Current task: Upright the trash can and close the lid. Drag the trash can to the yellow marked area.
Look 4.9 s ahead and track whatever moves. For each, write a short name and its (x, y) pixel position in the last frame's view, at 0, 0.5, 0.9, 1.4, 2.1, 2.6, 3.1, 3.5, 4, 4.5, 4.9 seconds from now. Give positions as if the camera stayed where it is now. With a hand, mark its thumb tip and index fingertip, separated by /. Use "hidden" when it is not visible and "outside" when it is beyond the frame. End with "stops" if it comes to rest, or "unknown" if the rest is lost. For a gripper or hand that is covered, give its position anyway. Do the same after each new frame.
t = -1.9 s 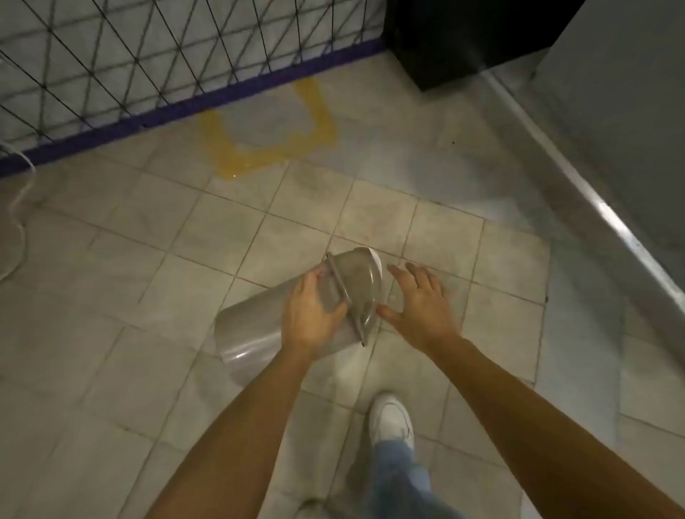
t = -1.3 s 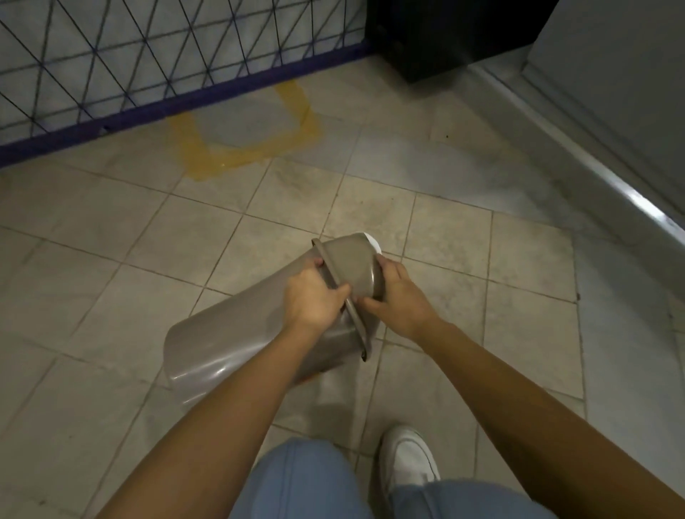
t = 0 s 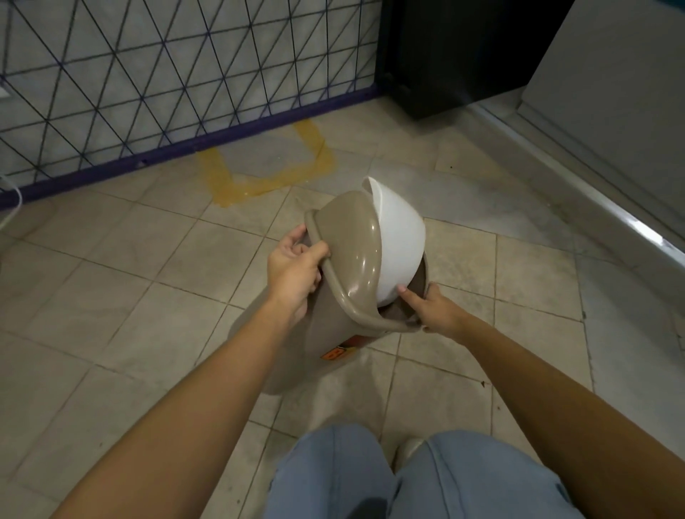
beige trash can with white swing lid: (337, 284) (341, 271) (339, 270) (332, 278) (328, 285) (329, 273) (327, 256) (326, 247) (323, 211) (319, 179) (315, 168)
left hand: (324, 251)/(301, 225) (287, 250)/(280, 226) (270, 261)/(272, 246) (260, 279)/(268, 253) (297, 338)/(258, 265) (309, 324)/(259, 255) (309, 319)/(303, 290) (298, 310)/(314, 290) (297, 274)/(314, 250) (300, 241)/(312, 219) (301, 226)/(310, 205)
right hand: (395, 283)/(415, 288) (389, 280)/(404, 283) (376, 289)/(410, 267) (364, 314)/(401, 254) (358, 343)/(389, 239) (359, 326)/(394, 224) (363, 312)/(354, 285) (364, 301)/(351, 285) (359, 257)/(346, 245) (356, 221)/(344, 211) (352, 209)/(339, 201)

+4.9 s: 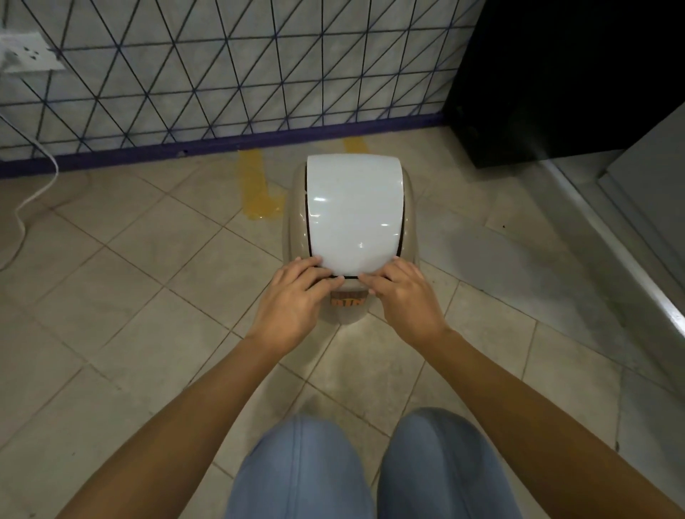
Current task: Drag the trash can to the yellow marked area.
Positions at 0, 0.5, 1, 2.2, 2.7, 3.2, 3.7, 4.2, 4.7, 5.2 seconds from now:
beige trash can with white swing lid: (351, 235) (346, 223) (344, 223) (338, 177) (327, 153) (326, 149) (323, 142) (324, 151) (312, 152) (311, 153)
left hand: (320, 295)/(335, 277) (315, 278)/(331, 262) (327, 266)/(287, 228) (323, 216)/(283, 186) (312, 190)/(276, 165) (315, 189)/(277, 158) (308, 183)/(307, 175) (313, 191)/(311, 187) (300, 193)/(298, 187) (296, 184)/(259, 149)
right hand: (380, 291)/(369, 279) (373, 281)/(361, 264) (365, 271)/(407, 220) (364, 223)/(389, 179) (348, 191)/(377, 157) (348, 186)/(372, 147) (352, 185)/(353, 181) (353, 197)/(356, 190) (339, 196)/(342, 191) (332, 187)/(366, 148)

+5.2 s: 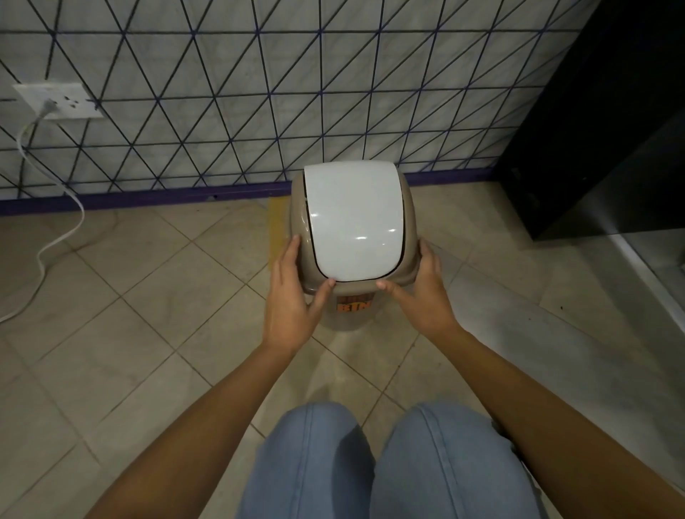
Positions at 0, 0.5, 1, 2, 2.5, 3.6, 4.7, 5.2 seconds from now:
beige trash can with white swing lid: (353, 241) (353, 241) (354, 238) (332, 231) (343, 219) (357, 202) (357, 172) (353, 161)
left hand: (333, 279)/(294, 236) (329, 279)/(296, 255) (329, 275)/(297, 251) (308, 270)/(275, 248) (319, 254)/(289, 233) (344, 229)/(308, 184) (340, 197)/(303, 156) (338, 187)/(304, 143)
right hand: (374, 282)/(417, 235) (372, 281)/(409, 240) (375, 276)/(412, 236) (351, 272)/(390, 230) (362, 258)/(399, 221) (376, 237)/(418, 195) (371, 206)/(406, 168) (369, 196)/(400, 159)

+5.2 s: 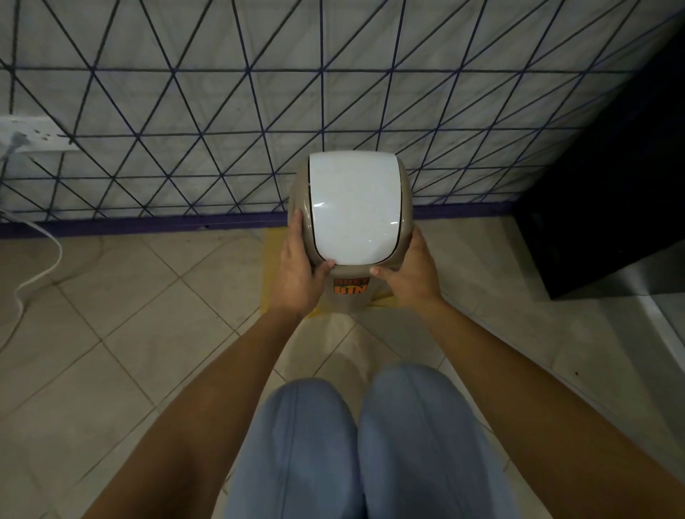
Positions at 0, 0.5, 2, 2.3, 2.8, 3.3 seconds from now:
beige trash can with white swing lid: (352, 228) (352, 206) (353, 193) stops
left hand: (334, 260)/(296, 209) (334, 235)/(297, 191) (338, 228)/(294, 183) (337, 230)/(298, 185) (332, 232)/(292, 194) (329, 232)/(292, 202)
right hand: (369, 268)/(408, 223) (367, 246)/(404, 201) (376, 226)/(412, 176) (375, 225)/(410, 178) (374, 224)/(405, 192) (374, 223)/(405, 197)

